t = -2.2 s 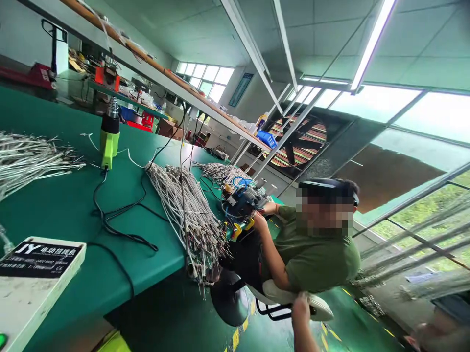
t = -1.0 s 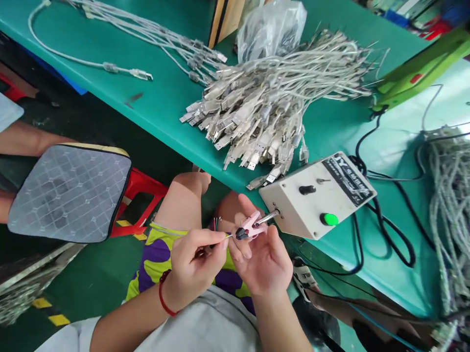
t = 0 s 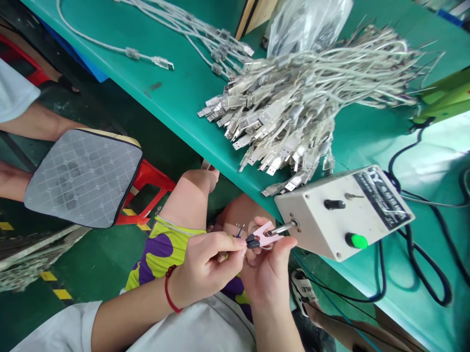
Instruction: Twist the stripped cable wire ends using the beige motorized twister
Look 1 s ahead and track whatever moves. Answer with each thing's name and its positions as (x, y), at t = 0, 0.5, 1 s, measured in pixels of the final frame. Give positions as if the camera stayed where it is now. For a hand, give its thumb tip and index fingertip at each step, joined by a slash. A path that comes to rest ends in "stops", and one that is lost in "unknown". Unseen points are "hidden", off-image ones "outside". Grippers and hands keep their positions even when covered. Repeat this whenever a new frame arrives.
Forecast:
grey USB cable with stripped wire ends: (224, 252) (221, 256) (218, 309)
left hand: (242, 243)/(243, 251) (238, 245)/(239, 250) (234, 307)/(247, 309)
right hand: (297, 230)/(249, 223) (430, 284)/(361, 231) unknown

